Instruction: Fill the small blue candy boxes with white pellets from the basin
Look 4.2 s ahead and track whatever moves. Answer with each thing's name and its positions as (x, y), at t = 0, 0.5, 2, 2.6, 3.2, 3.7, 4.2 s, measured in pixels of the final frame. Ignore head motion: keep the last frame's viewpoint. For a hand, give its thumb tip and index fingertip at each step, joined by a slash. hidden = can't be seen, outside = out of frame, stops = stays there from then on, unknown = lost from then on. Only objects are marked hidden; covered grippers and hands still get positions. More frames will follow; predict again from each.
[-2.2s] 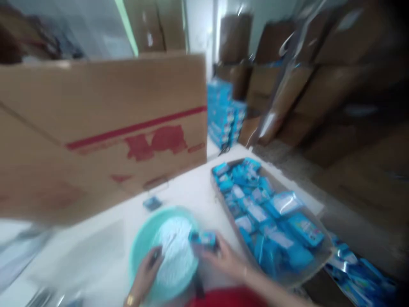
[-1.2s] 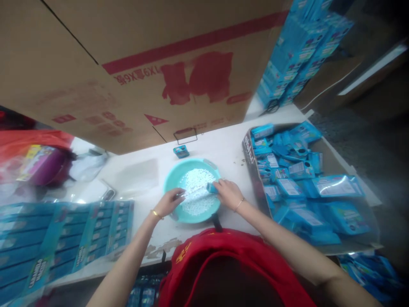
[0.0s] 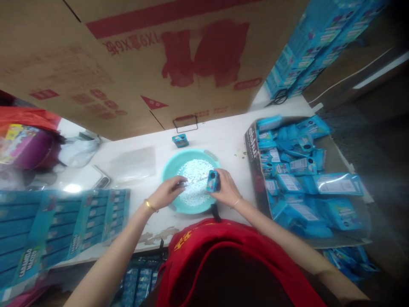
narrow metal scoop: (192, 181) (195, 173) (198, 174) (200, 185) (190, 182) (190, 166) (201, 191)
left hand: (184, 188)/(187, 182) (184, 178)/(187, 178) (186, 181)/(189, 182) (200, 188)/(203, 186) (182, 187)/(186, 182) (181, 175)/(183, 173) (199, 194)/(202, 193)
right hand: (211, 190)/(214, 170) (202, 192)/(209, 172) (202, 188)/(209, 169) (209, 195)/(218, 173) (202, 191)/(208, 171) (201, 190)/(210, 170) (210, 189)/(222, 168)

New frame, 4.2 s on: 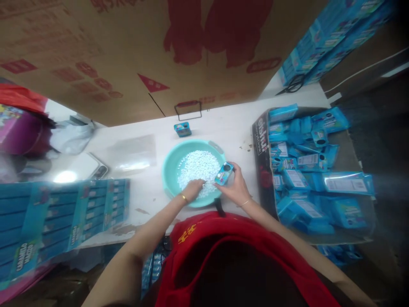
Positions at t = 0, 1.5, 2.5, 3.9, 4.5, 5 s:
small blue candy box: (224, 175) (224, 172) (205, 180) (175, 119) (169, 125) (169, 125)
small blue candy box: hidden hidden hidden hidden (248, 183) (240, 177)
narrow metal scoop: (203, 183) (197, 177) (200, 177) (176, 108) (199, 173) (203, 182)
left hand: (201, 187)/(204, 186) (195, 182)/(199, 182) (190, 182)/(193, 181) (175, 121)/(174, 119) (194, 178)/(199, 176) (197, 187)/(200, 181)
right hand: (215, 184)/(229, 163) (215, 181)/(229, 160) (201, 188)/(210, 167) (313, 138)/(325, 128) (254, 182)/(254, 173) (241, 183)/(243, 173)

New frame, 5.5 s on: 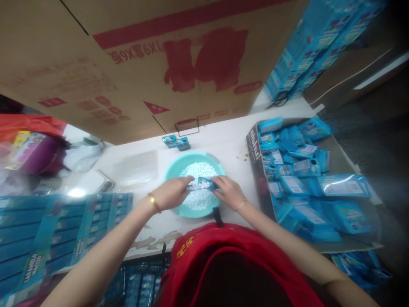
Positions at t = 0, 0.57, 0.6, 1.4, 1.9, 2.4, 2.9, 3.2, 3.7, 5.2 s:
small blue candy box: (207, 183) (220, 174) (221, 173) (209, 178) (210, 177) (225, 172) (207, 178) (204, 180) (224, 169) (221, 170)
narrow metal scoop: (196, 184) (192, 177) (194, 178) (196, 181) (191, 168) (200, 196) (195, 182) (198, 178) (199, 187) (201, 191)
left hand: (189, 190)/(195, 184) (187, 182)/(189, 182) (189, 184)/(192, 184) (188, 189)/(189, 186) (184, 176)/(185, 174) (200, 199)/(202, 196) (189, 189)/(191, 185) (187, 182)/(190, 182) (196, 192)/(200, 192) (199, 195)/(201, 194)
right hand: (214, 189)/(209, 180) (222, 180)/(223, 171) (223, 180)/(224, 170) (215, 184)/(212, 175) (215, 183)/(213, 174) (225, 177)/(228, 168) (214, 183)/(210, 174) (210, 184)/(207, 174) (224, 175)/(227, 166) (220, 176)/(223, 167)

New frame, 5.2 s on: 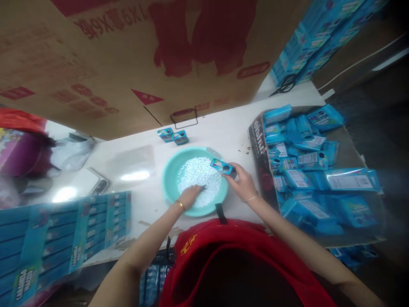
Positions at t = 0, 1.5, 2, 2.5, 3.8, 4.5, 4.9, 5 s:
small blue candy box: (224, 168) (201, 143) (165, 140) stops
small blue candy box: hidden hidden (277, 165) (271, 166) (245, 172) (225, 169) (219, 174) (219, 170)
narrow metal scoop: (202, 188) (188, 142) (163, 139) (161, 187) (206, 176) (206, 173) (213, 172) (210, 171)
turquoise basin of white pellets: (195, 181) (195, 181) (195, 181) (196, 179) (205, 172) stops
left hand: (199, 192)/(202, 191) (187, 152)/(185, 147) (163, 145)/(161, 141) (170, 190)/(164, 192) (201, 181)/(206, 180) (197, 180)/(202, 174) (201, 178)/(207, 173) (199, 173)/(200, 171)
right hand: (224, 175)/(226, 165) (256, 154)/(257, 145) (267, 168)/(275, 163) (277, 163)/(272, 159) (251, 169)/(250, 166) (231, 176)/(229, 167) (222, 178)/(220, 169) (225, 176)/(223, 167)

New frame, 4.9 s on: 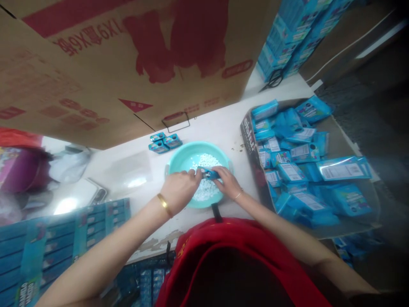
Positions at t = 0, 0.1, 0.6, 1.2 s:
small blue candy box: (210, 175) (211, 171) (221, 158) (216, 168)
left hand: (190, 181)/(196, 176) (189, 176)/(191, 174) (203, 183)/(206, 183) (190, 182)/(194, 177)
right hand: (214, 179)/(211, 170) (217, 176)/(214, 168) (220, 165)/(226, 158) (221, 174)/(220, 166)

